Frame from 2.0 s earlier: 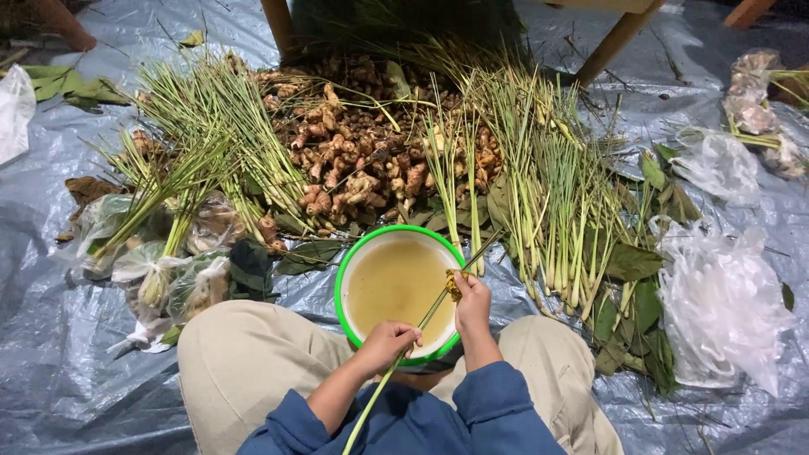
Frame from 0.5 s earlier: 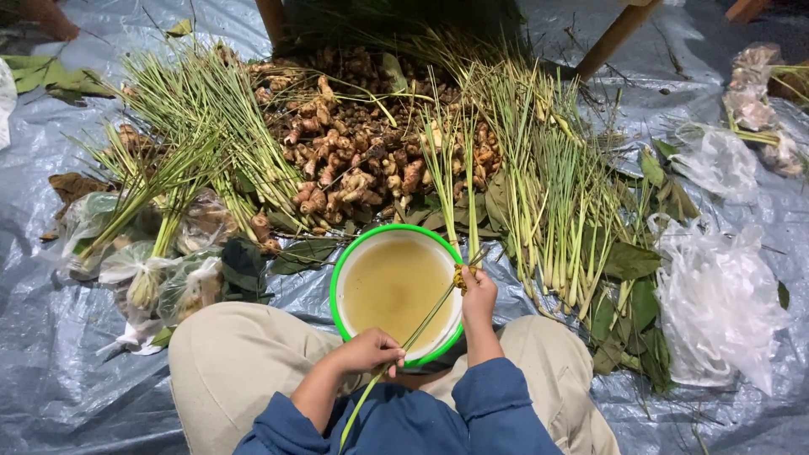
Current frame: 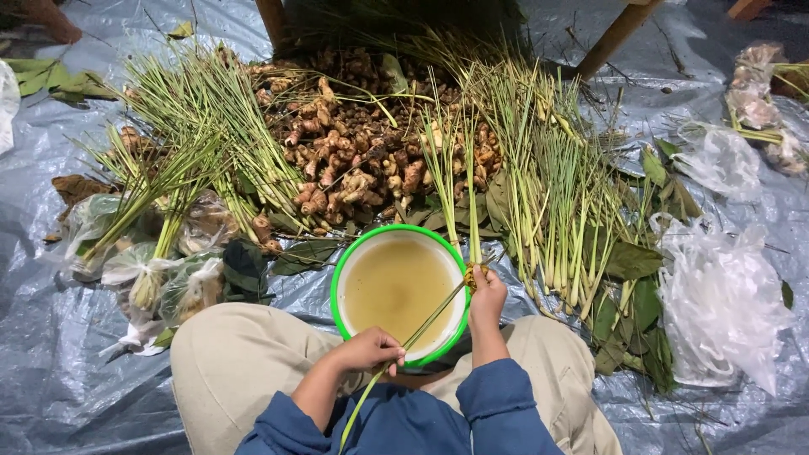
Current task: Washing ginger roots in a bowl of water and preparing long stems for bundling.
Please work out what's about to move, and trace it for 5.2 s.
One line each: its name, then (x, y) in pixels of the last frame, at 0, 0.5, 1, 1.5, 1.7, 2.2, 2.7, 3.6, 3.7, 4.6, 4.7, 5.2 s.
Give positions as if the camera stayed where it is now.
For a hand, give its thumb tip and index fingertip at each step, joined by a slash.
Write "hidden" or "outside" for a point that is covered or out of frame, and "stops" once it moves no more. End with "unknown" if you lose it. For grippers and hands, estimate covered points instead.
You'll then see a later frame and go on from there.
lemongrass stalk: (401, 351) (401, 352) (399, 353) (384, 341) (370, 314) (330, 279) (343, 314) (357, 334) (359, 335) (371, 348) (371, 346) (384, 357)
yellow and black scrubbing cloth: (473, 277) (487, 275) (501, 273) (508, 274) (501, 275) (484, 279) (441, 286) (420, 307) (415, 312) (420, 309) (414, 315) (431, 300)
left hand: (401, 354)/(401, 367) (401, 354)/(401, 367) (399, 358)/(398, 371) (391, 325)/(393, 338) (370, 286)/(377, 294) (320, 276)/(327, 273) (360, 301)/(363, 301) (391, 322)/(392, 318) (392, 322)/(393, 318) (376, 306)/(390, 310) (375, 303)/(398, 321) (404, 335)/(402, 336)
right hand: (478, 268)/(472, 270) (496, 266)/(491, 277) (513, 266)/(508, 264) (526, 265)/(522, 271) (517, 265)/(513, 270) (503, 269)/(491, 269) (465, 270)/(446, 268) (429, 289)/(417, 290) (423, 294)/(413, 295) (429, 288)/(418, 292) (417, 293)/(412, 302) (448, 277)/(429, 278)

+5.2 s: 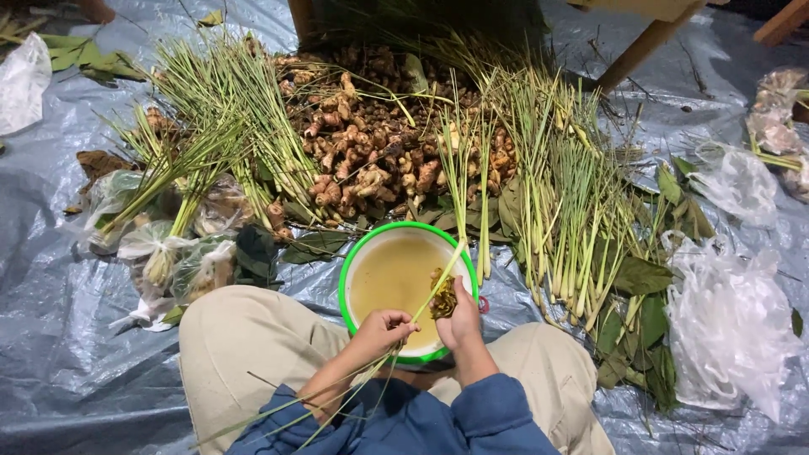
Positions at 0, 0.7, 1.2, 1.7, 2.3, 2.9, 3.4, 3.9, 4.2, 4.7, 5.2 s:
lemongrass stalk: (392, 349) (389, 351) (385, 350) (385, 352) (390, 353) (391, 355) (393, 358) (392, 361) (394, 363) (394, 366) (392, 371)
yellow and black scrubbing cloth: (442, 296) (424, 305) (414, 313) (417, 312) (429, 304) (437, 300) (445, 296) (449, 296) (453, 296) (454, 296) (461, 295)
left hand: (413, 329)/(412, 330) (408, 312)/(412, 324) (404, 314)/(409, 324) (407, 318)/(407, 330) (409, 324)/(409, 336) (411, 330)/(411, 342) (414, 333)/(412, 346) stops
right hand: (461, 274)/(442, 274) (428, 284)/(423, 295) (416, 293)/(415, 305) (421, 290)/(419, 302) (434, 282)/(430, 293) (441, 278)/(439, 291) (450, 273)/(444, 285) (456, 279)/(445, 281) (460, 280)/(450, 279) (461, 280)/(452, 279) (475, 278)/(460, 284)

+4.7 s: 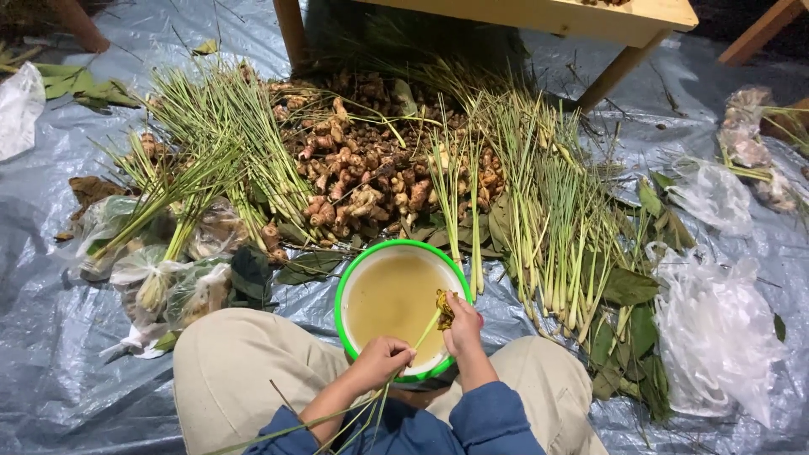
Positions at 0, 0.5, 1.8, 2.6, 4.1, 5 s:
yellow and black scrubbing cloth: (445, 310) (452, 308) (408, 329) (414, 327) (440, 310) (442, 307)
left hand: (411, 355)/(408, 371) (409, 351)/(403, 367) (397, 332)/(403, 347) (406, 338)/(404, 353) (412, 351)/(409, 365) (412, 349)/(411, 366)
right hand: (452, 294)/(443, 293) (465, 291)/(451, 298) (406, 317)/(404, 330) (418, 309)/(412, 319) (448, 291)/(437, 293) (455, 289)/(438, 293)

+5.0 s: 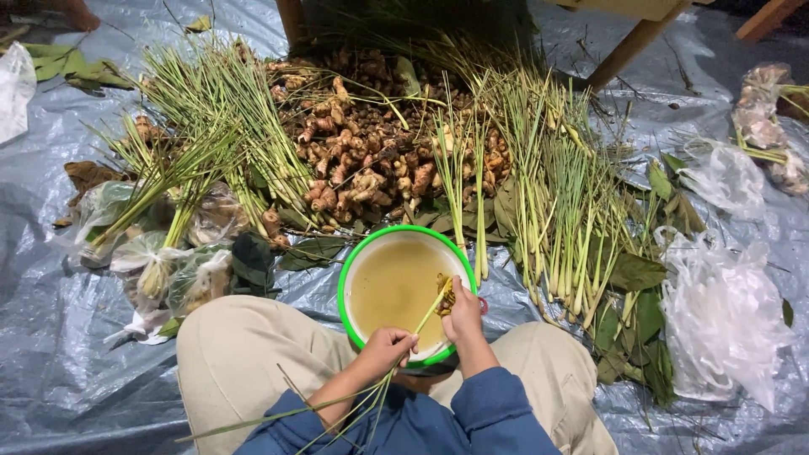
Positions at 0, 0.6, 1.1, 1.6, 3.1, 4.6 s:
lemongrass stalk: (391, 370) (382, 363) (380, 358) (382, 358) (387, 370) (375, 363)
yellow and black scrubbing cloth: (445, 296) (415, 311) (410, 318) (416, 317) (449, 294) (400, 323)
left hand: (415, 339)/(414, 355) (401, 320)/(410, 328) (396, 318)/(403, 324) (406, 322)/(401, 328) (414, 338)/(418, 349) (392, 323)/(399, 336)
right hand: (459, 277)/(441, 281) (422, 290)/(408, 298) (412, 302)/(406, 312) (417, 293)/(415, 306) (467, 277)/(451, 279) (401, 310)/(398, 322)

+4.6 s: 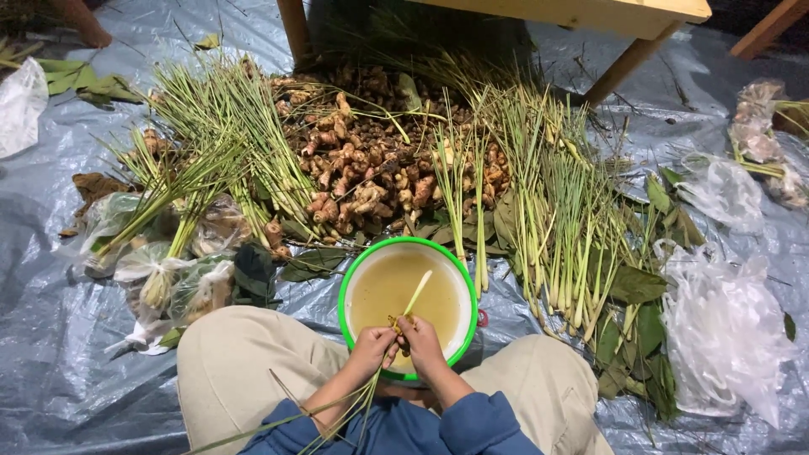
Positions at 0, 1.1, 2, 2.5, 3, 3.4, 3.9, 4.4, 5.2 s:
lemongrass stalk: (377, 372) (388, 373) (391, 380) (390, 382) (385, 380) (382, 376) (379, 372) (384, 370) (390, 377)
yellow and black scrubbing cloth: (401, 331) (429, 315) (449, 306) (450, 307) (432, 311) (418, 320) (405, 330) (413, 328) (442, 314)
left hand: (394, 331)/(401, 345) (413, 337)/(416, 352) (418, 347)/(421, 362) (417, 349)/(418, 365) (410, 341)/(412, 356) (405, 333)/(409, 349) (398, 328)/(403, 344) (407, 331)/(405, 348) (417, 345)/(413, 361)
right hand: (402, 319)/(399, 330) (438, 295)/(428, 301) (459, 286)/(448, 290) (464, 285)/(446, 295) (447, 291)/(431, 296) (427, 298)/(413, 308) (406, 313)/(401, 326) (419, 308)/(410, 321) (452, 293)/(439, 298)

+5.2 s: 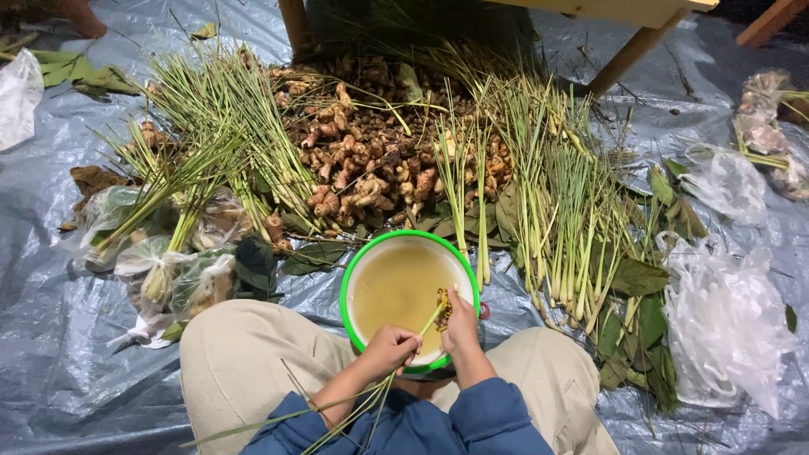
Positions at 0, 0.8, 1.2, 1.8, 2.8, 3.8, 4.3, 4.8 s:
yellow and black scrubbing cloth: (444, 310) (454, 306) (451, 303) (423, 315) (409, 328) (424, 316) (430, 313) (439, 308)
left hand: (419, 341)/(415, 357) (421, 348)/(416, 365) (418, 345)/(412, 363) (410, 334)/(410, 350) (403, 328)/(406, 340) (408, 332)/(410, 345) (410, 336)/(412, 348) (414, 339)/(413, 354)
right hand: (454, 288)/(441, 293) (466, 285)/(454, 291) (470, 284)/(451, 291) (432, 296)/(419, 301) (409, 308)/(407, 321) (427, 293)/(421, 303) (434, 289)/(428, 299) (446, 289)/(436, 294)

